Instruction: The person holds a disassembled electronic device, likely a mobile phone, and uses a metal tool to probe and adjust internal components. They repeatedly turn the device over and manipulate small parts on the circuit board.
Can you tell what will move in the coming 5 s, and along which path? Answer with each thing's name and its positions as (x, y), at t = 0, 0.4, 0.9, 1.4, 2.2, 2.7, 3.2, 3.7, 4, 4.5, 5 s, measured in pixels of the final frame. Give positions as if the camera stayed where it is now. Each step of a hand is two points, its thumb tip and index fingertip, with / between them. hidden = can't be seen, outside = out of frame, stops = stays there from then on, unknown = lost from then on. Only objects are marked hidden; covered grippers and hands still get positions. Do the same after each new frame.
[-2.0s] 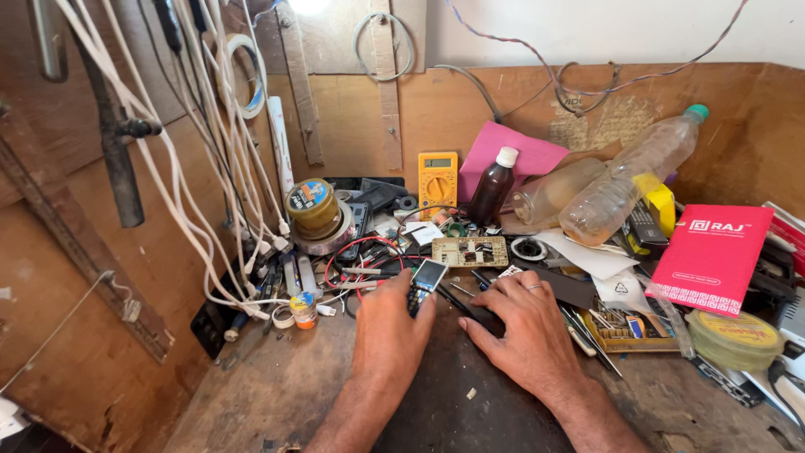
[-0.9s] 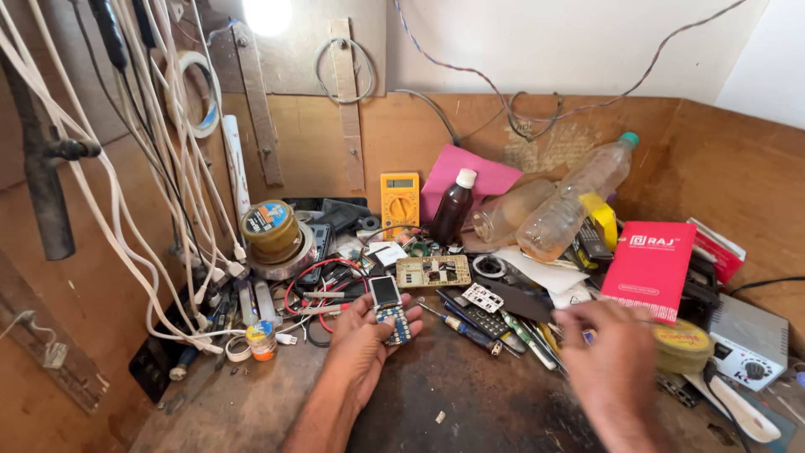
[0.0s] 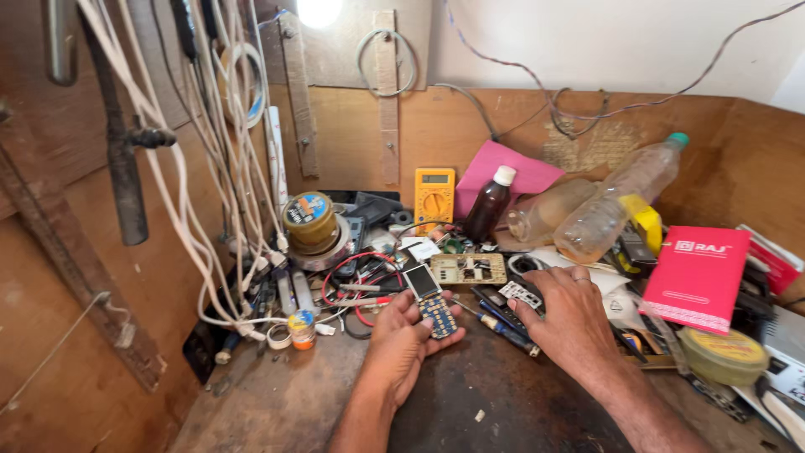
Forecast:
white keypad membrane sheet: (519, 294) (487, 301) (449, 308) (442, 315) (444, 311) (444, 313) (443, 315) (442, 316) (445, 313) (462, 296) (466, 297)
right hand: (515, 304)/(529, 280) (520, 291)/(526, 291) (462, 302)/(459, 299) (452, 311)/(452, 311) (458, 309)/(457, 308) (457, 309)/(456, 308) (454, 311)/(454, 309) (451, 312)/(453, 311) (455, 310)/(458, 311) (471, 301)/(469, 294) (467, 298)/(477, 288)

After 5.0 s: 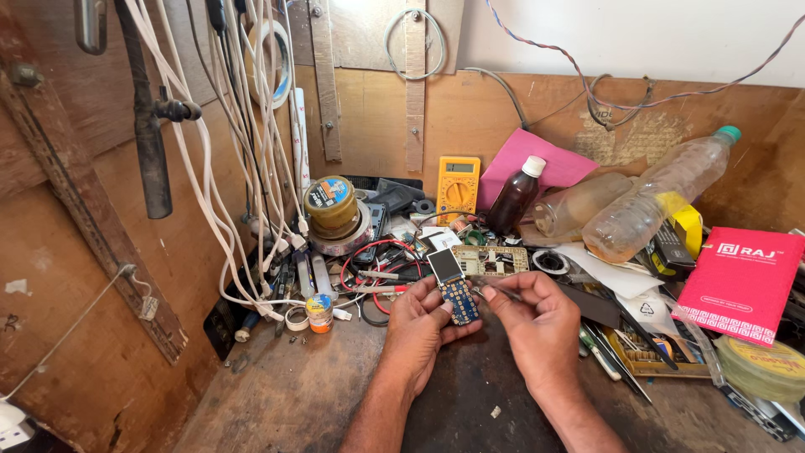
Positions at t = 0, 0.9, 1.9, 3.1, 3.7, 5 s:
phone circuit board with screen: (452, 284) (430, 284) (443, 291) (458, 287) stops
white keypad membrane sheet: (491, 288) (468, 289) (477, 292) (464, 305) stops
left hand: (453, 305)/(455, 275) (449, 291)/(429, 272) (460, 297)/(448, 282) (453, 303)/(455, 277) stops
right hand: (489, 290)/(500, 280) (508, 283)/(503, 278) (493, 292)/(484, 283) (474, 303)/(476, 304) stops

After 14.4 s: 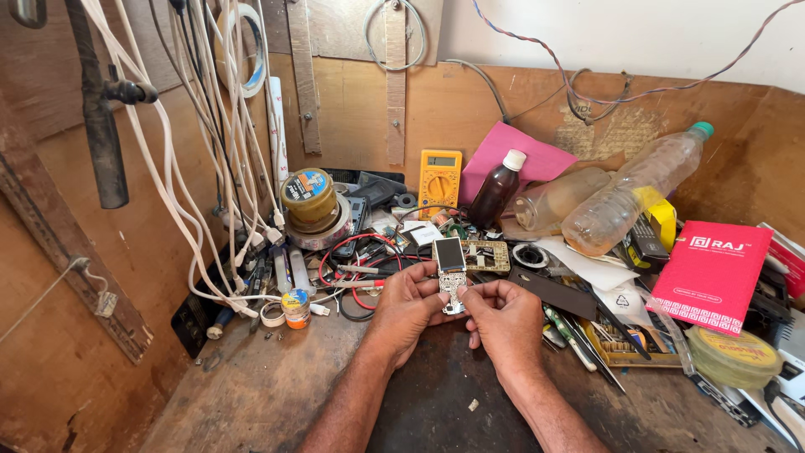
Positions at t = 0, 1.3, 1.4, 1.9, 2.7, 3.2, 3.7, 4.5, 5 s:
left hand: (450, 293)/(453, 267) (451, 293)/(454, 268) (451, 292)/(454, 268) (445, 288)/(448, 261) (447, 292)/(447, 264) (450, 278)/(456, 281) (453, 285)/(455, 285) (453, 280)/(452, 282) (449, 280)/(450, 272)

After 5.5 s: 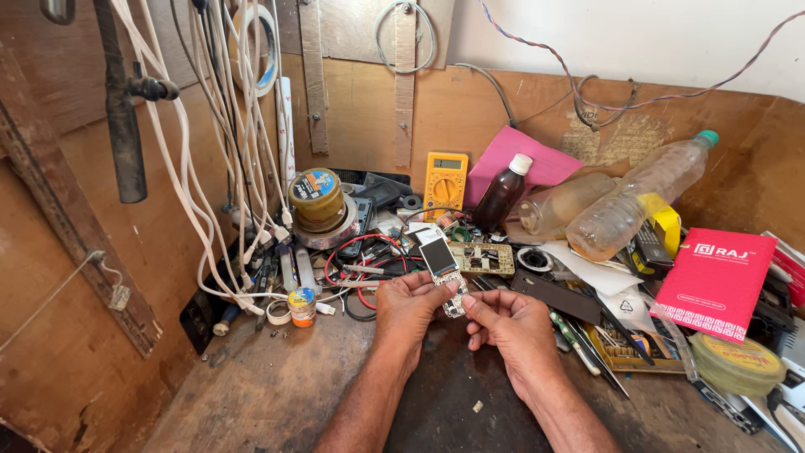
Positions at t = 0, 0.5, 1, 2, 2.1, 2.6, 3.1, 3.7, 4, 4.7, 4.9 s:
phone circuit board with screen: (445, 277) (445, 277) (446, 277) (462, 265) (461, 265) (459, 263) (448, 263) (470, 278) (476, 294) stops
white keypad membrane sheet: (453, 294) (452, 295) (453, 294) (464, 282) (462, 282) (460, 281) (444, 279) (459, 289) (463, 296) stops
left hand: (455, 285)/(451, 276) (455, 285)/(451, 276) (453, 282)/(449, 277) (460, 287)/(461, 280) (459, 290)/(459, 282) (452, 286)/(452, 277) (437, 276)/(440, 267) (451, 287)/(458, 270) (456, 287)/(454, 265) (453, 278)/(456, 276) (454, 285)/(453, 277)
right hand: (466, 301)/(466, 303) (466, 301)/(465, 303) (468, 301)/(466, 301) (480, 292)/(474, 293) (478, 294)/(472, 294) (473, 295)/(468, 293) (487, 293)/(485, 286) (483, 309)/(490, 268) (472, 317)/(475, 272) stops

